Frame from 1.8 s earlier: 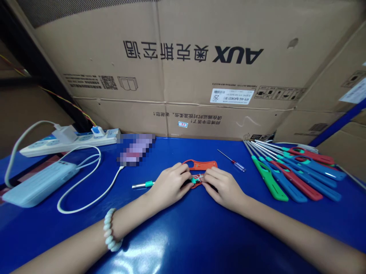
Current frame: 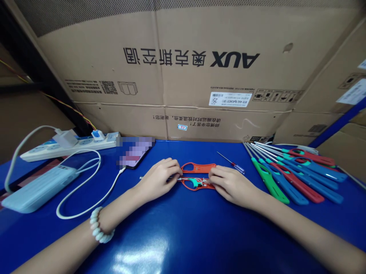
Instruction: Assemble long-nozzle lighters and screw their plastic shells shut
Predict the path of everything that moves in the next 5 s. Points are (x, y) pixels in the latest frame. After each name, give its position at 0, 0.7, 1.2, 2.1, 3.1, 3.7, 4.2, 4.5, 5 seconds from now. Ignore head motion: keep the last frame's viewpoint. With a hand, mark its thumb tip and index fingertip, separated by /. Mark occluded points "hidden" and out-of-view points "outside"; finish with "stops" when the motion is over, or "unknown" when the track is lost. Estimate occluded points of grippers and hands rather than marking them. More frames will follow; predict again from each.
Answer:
red plastic shell half: (200, 168) (200, 168) (200, 169) (196, 170) (198, 165) (201, 170) (202, 181) stops
left hand: (178, 174)/(182, 178) (177, 170)/(182, 171) (176, 171)/(181, 172) (173, 169)/(175, 171) (180, 164)/(184, 164) (182, 168)/(185, 168) (184, 177)/(185, 176) stops
right hand: (212, 182)/(210, 186) (217, 167)/(211, 161) (217, 168)/(211, 166) (215, 172)/(209, 170) (220, 165)/(215, 167) (215, 174)/(208, 164) (210, 188)/(208, 180) stops

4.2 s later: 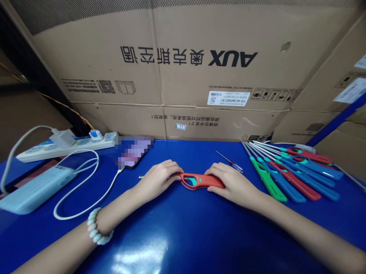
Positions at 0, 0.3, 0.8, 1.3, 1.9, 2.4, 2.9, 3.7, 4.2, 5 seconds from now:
red long-nozzle lighter: (194, 184) (194, 184) (195, 184) (195, 183) (195, 184) (195, 184) (193, 176) (195, 180) (198, 187) (193, 174)
left hand: (182, 177)/(184, 176) (183, 178)/(184, 177) (182, 178)/(183, 178) (182, 179)/(183, 179) (182, 180)/(182, 182) (183, 182)/(184, 183) (185, 178)/(185, 175) (190, 178)/(187, 178) (194, 184)/(193, 183) (184, 173)/(182, 173)
right hand: (209, 187)/(206, 179) (209, 187)/(206, 180) (208, 185)/(204, 180) (209, 186)/(203, 180) (207, 188)/(205, 181) (208, 188)/(207, 184) (210, 177)/(212, 176) (206, 188)/(207, 183) (209, 185)/(206, 191) (210, 180)/(214, 179)

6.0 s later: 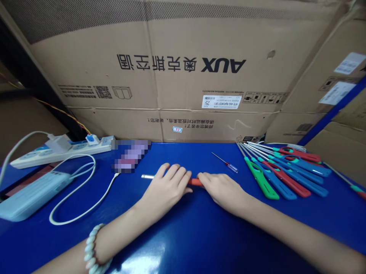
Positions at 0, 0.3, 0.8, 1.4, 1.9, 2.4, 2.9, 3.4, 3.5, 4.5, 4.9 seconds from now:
red long-nozzle lighter: (194, 182) (200, 175) (193, 186) (194, 190) (195, 184) (193, 178) (186, 174) (190, 174) (192, 174) (189, 187) (190, 186)
left hand: (189, 184)/(189, 174) (174, 175)/(174, 165) (185, 187)/(178, 187) (187, 187)/(184, 192) (188, 181)/(183, 184) (187, 180)/(187, 173) (175, 173)/(175, 174) (183, 183)/(191, 172) (184, 186)/(195, 174) (188, 189)/(191, 190) (188, 189)/(192, 189)
right hand: (208, 183)/(201, 183) (217, 178)/(209, 178) (198, 192)/(203, 187) (198, 193)/(202, 191) (200, 190)/(201, 184) (202, 182)/(199, 173) (209, 181)/(207, 185) (204, 186)/(205, 190) (204, 187)/(204, 190) (198, 181)/(202, 186) (202, 182)/(203, 188)

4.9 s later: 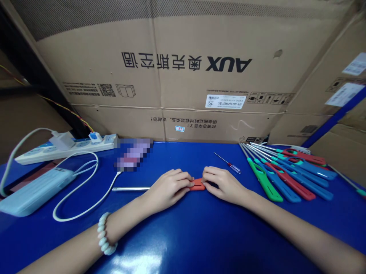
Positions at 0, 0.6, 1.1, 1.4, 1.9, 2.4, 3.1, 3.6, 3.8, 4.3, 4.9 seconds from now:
small purple-handled screwdriver: (230, 165) (230, 165) (230, 165) (230, 165) (230, 165) (230, 165) (229, 163) (227, 152) (217, 163) (215, 166) (208, 164)
right hand: (205, 182)/(206, 188) (204, 180)/(206, 186) (202, 182)/(205, 184) (201, 181)/(203, 183) (203, 176)/(204, 180) (208, 183)/(206, 188) (230, 163)/(235, 162) (230, 146)/(231, 146) (221, 158)/(221, 156) (218, 163)/(217, 161) (202, 161)/(202, 160)

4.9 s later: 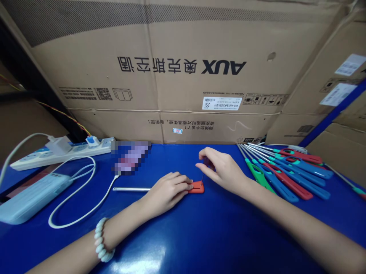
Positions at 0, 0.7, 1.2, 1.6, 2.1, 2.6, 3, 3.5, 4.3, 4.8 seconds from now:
right hand: (199, 163)/(199, 162) (202, 165)/(203, 163) (206, 163)/(196, 160) (204, 166)/(195, 162) (202, 166)/(202, 166) (204, 166)/(200, 167) stops

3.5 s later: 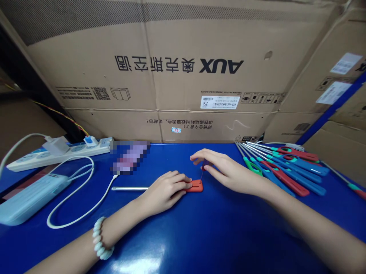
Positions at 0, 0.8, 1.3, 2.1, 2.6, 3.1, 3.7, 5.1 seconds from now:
left hand: (186, 190)/(191, 190) (186, 191)/(192, 190) (186, 190)/(192, 190) (186, 190)/(192, 191) (183, 192)/(194, 190) (184, 191)/(194, 191) (184, 192)/(194, 190) (176, 184)/(185, 186)
right hand: (203, 166)/(192, 163) (204, 167)/(194, 166) (204, 166)/(192, 162) (198, 165)/(194, 160) (204, 165)/(192, 157) (202, 166)/(203, 163) (201, 173)/(200, 169) (185, 205)/(188, 187)

